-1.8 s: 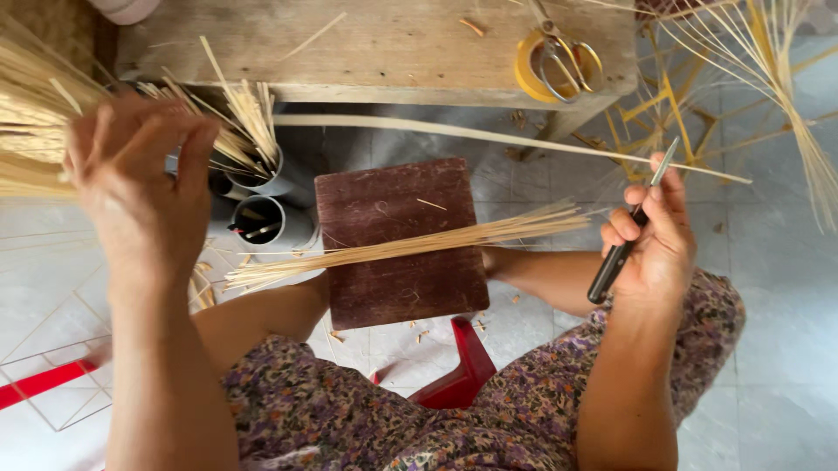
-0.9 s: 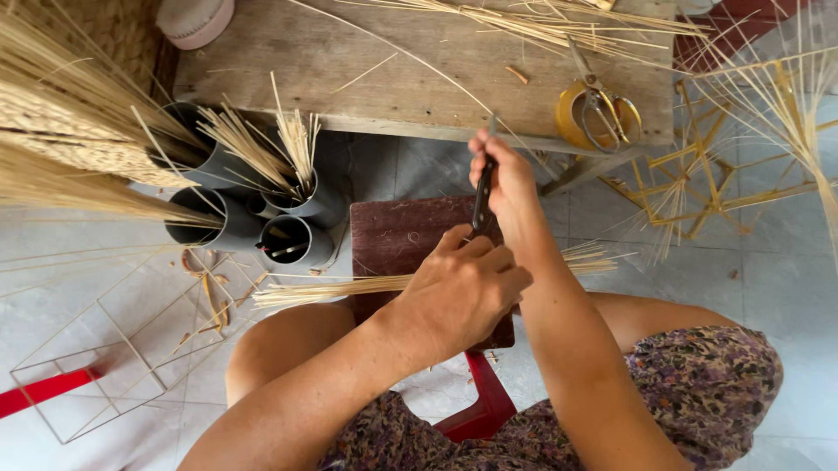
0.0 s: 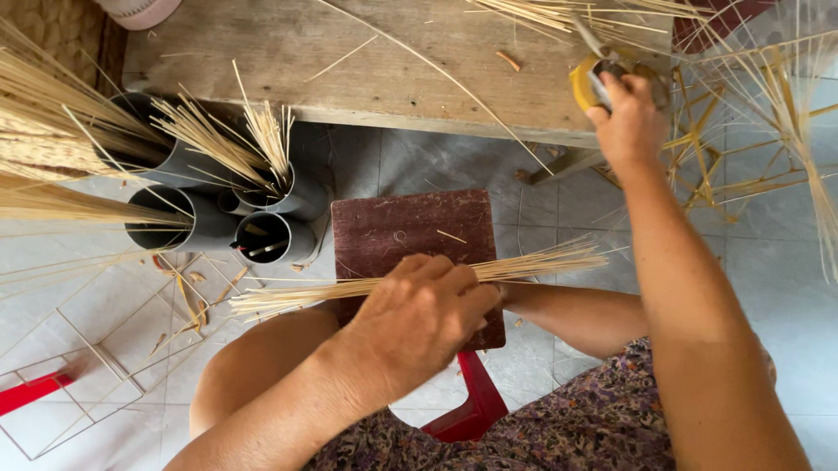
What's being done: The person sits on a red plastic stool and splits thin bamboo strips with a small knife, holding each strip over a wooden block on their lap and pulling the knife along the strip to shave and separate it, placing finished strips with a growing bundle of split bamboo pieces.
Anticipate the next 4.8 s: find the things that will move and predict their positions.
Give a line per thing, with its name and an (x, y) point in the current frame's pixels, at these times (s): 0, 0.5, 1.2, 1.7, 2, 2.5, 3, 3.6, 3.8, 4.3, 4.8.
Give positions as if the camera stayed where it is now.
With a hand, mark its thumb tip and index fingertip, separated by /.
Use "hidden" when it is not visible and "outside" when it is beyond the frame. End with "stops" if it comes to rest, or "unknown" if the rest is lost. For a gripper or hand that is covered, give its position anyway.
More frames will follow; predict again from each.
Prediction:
small black-handled knife: (601, 89) (629, 96) (472, 259) (477, 256) (488, 249) (628, 263) (539, 302) (572, 292) (612, 284) (704, 279) (541, 317)
thin bamboo strip: hidden hidden hidden (427, 260) (416, 249) (441, 216) (530, 241) (484, 261) (444, 268) (405, 263) (469, 279)
yellow tape roll: (600, 85) (612, 89) (630, 88) stops
metal scissors: (611, 60) (626, 69) (656, 86) stops
left hand: (468, 313)/(480, 300) (439, 241)/(435, 219) (402, 225)/(395, 208) (421, 241)/(414, 223) (420, 248)/(416, 232) (423, 237)/(420, 227) (439, 281)/(448, 260) (437, 282)/(453, 278) (407, 282)/(427, 273) (380, 274)/(401, 267) (431, 297)/(447, 294)
right hand: (572, 97)/(592, 46) (588, 91)/(599, 62) (435, 250)/(440, 245) (438, 240)/(440, 233) (454, 233)/(455, 225) (619, 241)/(611, 211) (531, 271)/(511, 220) (572, 262)/(555, 217) (624, 253)/(610, 205) (759, 237)/(761, 200) (535, 281)/(510, 242)

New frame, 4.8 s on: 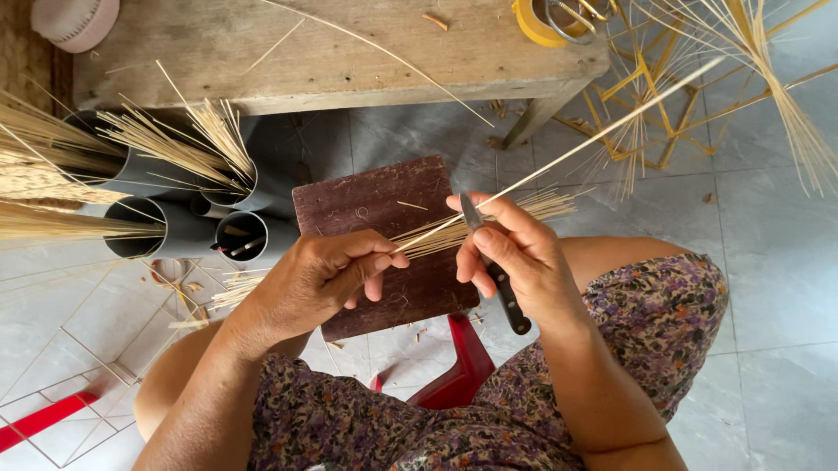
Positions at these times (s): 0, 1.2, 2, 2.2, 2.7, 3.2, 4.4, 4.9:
small black-handled knife: (492, 264) (518, 251) (600, 220) (666, 228) (497, 253) (644, 213) (493, 254) (481, 272)
thin bamboo strip: (419, 238) (411, 255) (373, 257) (358, 233) (401, 244) (361, 228) (424, 154) (479, 204)
left hand: (386, 261)/(403, 258) (398, 266)/(409, 266) (358, 262)/(373, 260) (345, 246)/(363, 245) (385, 254)/(398, 257) (362, 236)/(369, 234) (437, 216)/(441, 207) (431, 243)/(434, 231)
right hand: (480, 230)/(454, 197) (518, 216)/(495, 189) (629, 181)/(619, 149) (718, 160)/(717, 132) (493, 217)/(477, 186) (667, 168)/(664, 139) (488, 215)/(459, 212) (467, 238)/(445, 209)

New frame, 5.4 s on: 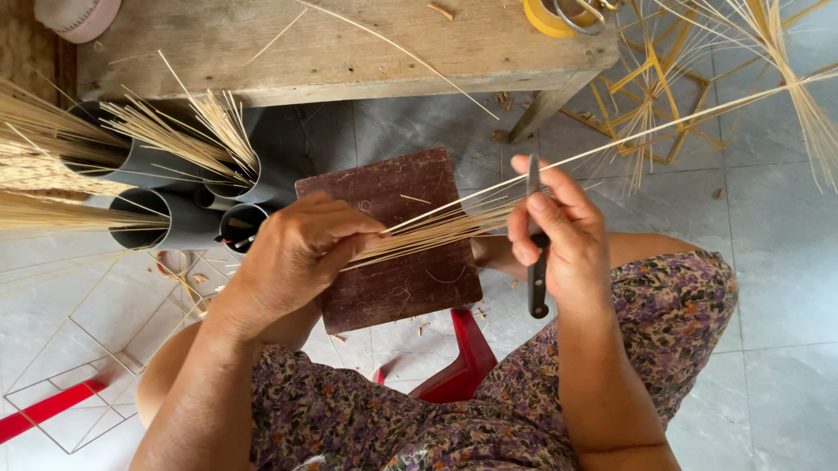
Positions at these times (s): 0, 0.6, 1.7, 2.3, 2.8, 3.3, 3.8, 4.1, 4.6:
small black-handled knife: (537, 237) (491, 259) (632, 221) (517, 267) (557, 233) (659, 219) (485, 269) (474, 277) (522, 250)
thin bamboo strip: (498, 187) (461, 208) (409, 220) (421, 210) (417, 219) (385, 222) (402, 220) (415, 211) (405, 230)
left hand: (372, 240)/(381, 231) (418, 239)/(430, 235) (342, 245)/(357, 247) (374, 243)/(386, 241) (362, 245)/(376, 242) (347, 240)/(363, 237) (370, 233)/(388, 232) (379, 235)/(396, 241) (374, 250)/(387, 266)
right hand: (539, 196)/(524, 162) (484, 224)/(462, 193) (661, 174)/(660, 144) (511, 222)/(502, 181) (567, 191)/(557, 159) (708, 172)/(712, 143) (479, 239)/(467, 211) (461, 248)/(452, 205) (521, 213)/(505, 186)

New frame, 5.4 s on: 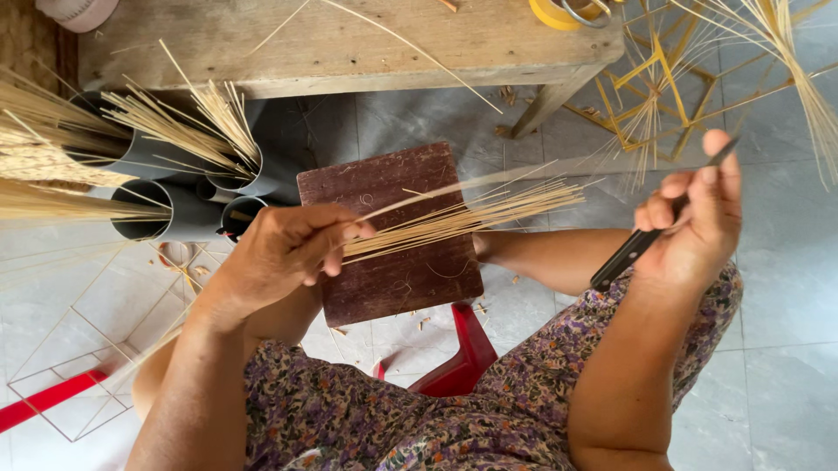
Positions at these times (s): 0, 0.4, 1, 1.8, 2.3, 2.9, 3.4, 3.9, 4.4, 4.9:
small black-handled knife: (663, 216) (461, 275) (556, 232) (656, 217) (524, 243) (468, 268) (556, 230) (630, 219) (507, 265) (519, 245)
thin bamboo strip: (367, 217) (481, 201) (454, 209) (377, 198) (509, 188) (539, 190) (514, 183) (434, 192) (411, 198) (523, 187)
left hand: (349, 229)/(369, 231) (413, 236)/(428, 228) (379, 241)/(397, 237) (340, 222)/(358, 220) (399, 236)/(411, 227) (409, 232)/(419, 224) (367, 233)/(379, 223) (283, 222)/(297, 216) (381, 220)/(389, 214) (401, 233)/(412, 226)
right hand: (708, 170)/(713, 137) (451, 245)/(435, 207) (563, 192)/(559, 158) (689, 167)/(698, 136) (521, 205)/(511, 170) (456, 234)/(439, 209) (564, 187)/(557, 160) (661, 174)/(666, 147) (508, 224)/(506, 177) (518, 210)/(505, 183)

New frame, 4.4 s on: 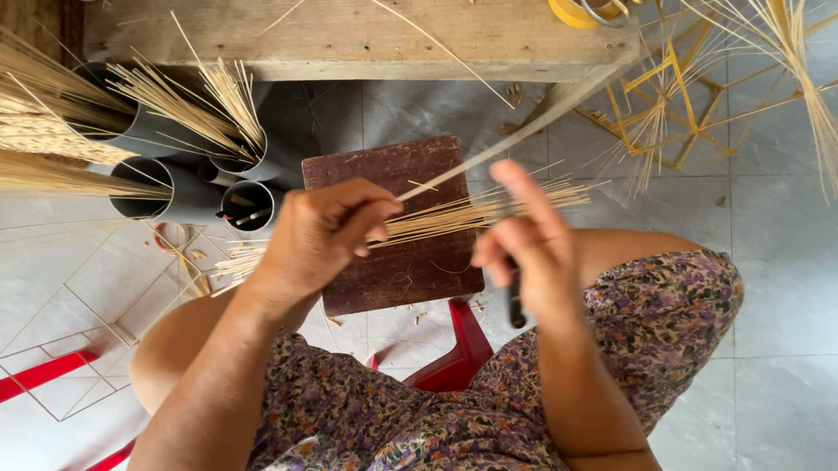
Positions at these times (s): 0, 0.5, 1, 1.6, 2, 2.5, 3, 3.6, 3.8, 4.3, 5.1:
small black-handled knife: (512, 262) (524, 242) (584, 226) (549, 209) (509, 197) (480, 17) (381, 40) (492, 212) (495, 207) (497, 195) (611, 132)
thin bamboo strip: (426, 186) (541, 181) (463, 178) (451, 198) (423, 200) (385, 9) (338, 15) (371, 10) stops
thin bamboo strip: hidden hidden hidden hidden hidden hidden hidden (418, 213) (431, 203) (432, 194) (421, 173)
left hand: (387, 209)/(396, 204) (407, 224)/(418, 218) (353, 187)/(353, 180) (361, 186)/(360, 180) (371, 184)/(369, 179) (445, 246)/(455, 233) (342, 142)/(332, 120) (384, 162)/(377, 145) (379, 163)/(372, 147) (388, 217)/(386, 200) (410, 187)/(408, 174)
right hand: (515, 220)/(515, 173) (525, 207)/(513, 180) (567, 188)/(565, 165) (515, 194)/(519, 182) (478, 190)/(483, 179) (445, 13)/(468, 22) (336, 39)/(367, 43) (430, 198)/(432, 193) (433, 189)/(434, 183) (447, 182)/(453, 178) (575, 128)/(579, 115)

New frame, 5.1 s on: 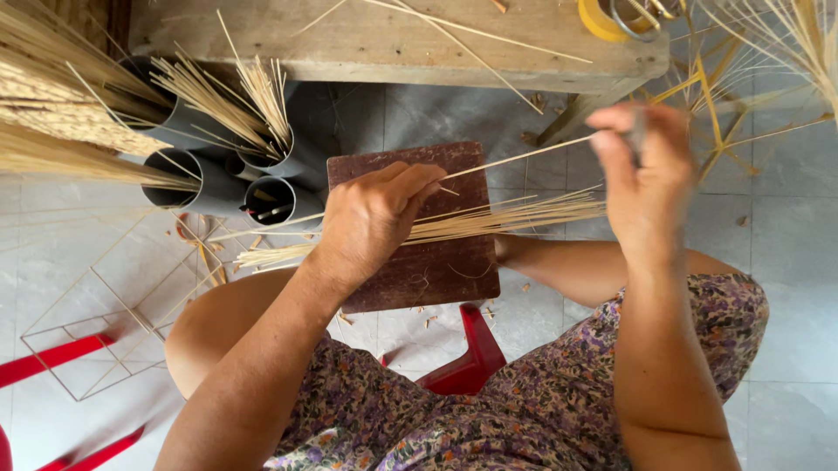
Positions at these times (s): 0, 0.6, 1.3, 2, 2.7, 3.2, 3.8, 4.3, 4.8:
small black-handled knife: (638, 144) (515, 240) (578, 211) (603, 208) (498, 251) (494, 272) (596, 247) (644, 279) (758, 270)
thin bamboo strip: (445, 177) (494, 156) (536, 154) (413, 182) (274, 68) (281, 84) (245, 284) (324, 267) (487, 239)
left hand: (434, 189)/(432, 177) (428, 199)/(438, 192) (372, 215)/(385, 211) (360, 198)/(370, 187) (248, 35)/(249, 28) (233, 39)/(235, 48) (127, 296)/(157, 306) (139, 288)/(149, 278) (194, 276)/(147, 248)
right hand: (602, 139)/(606, 126) (513, 195)/(489, 155) (589, 156)/(566, 133) (623, 150)/(602, 124) (478, 216)/(453, 202) (453, 264)/(449, 262) (560, 249)/(558, 238) (697, 217)/(694, 219) outside

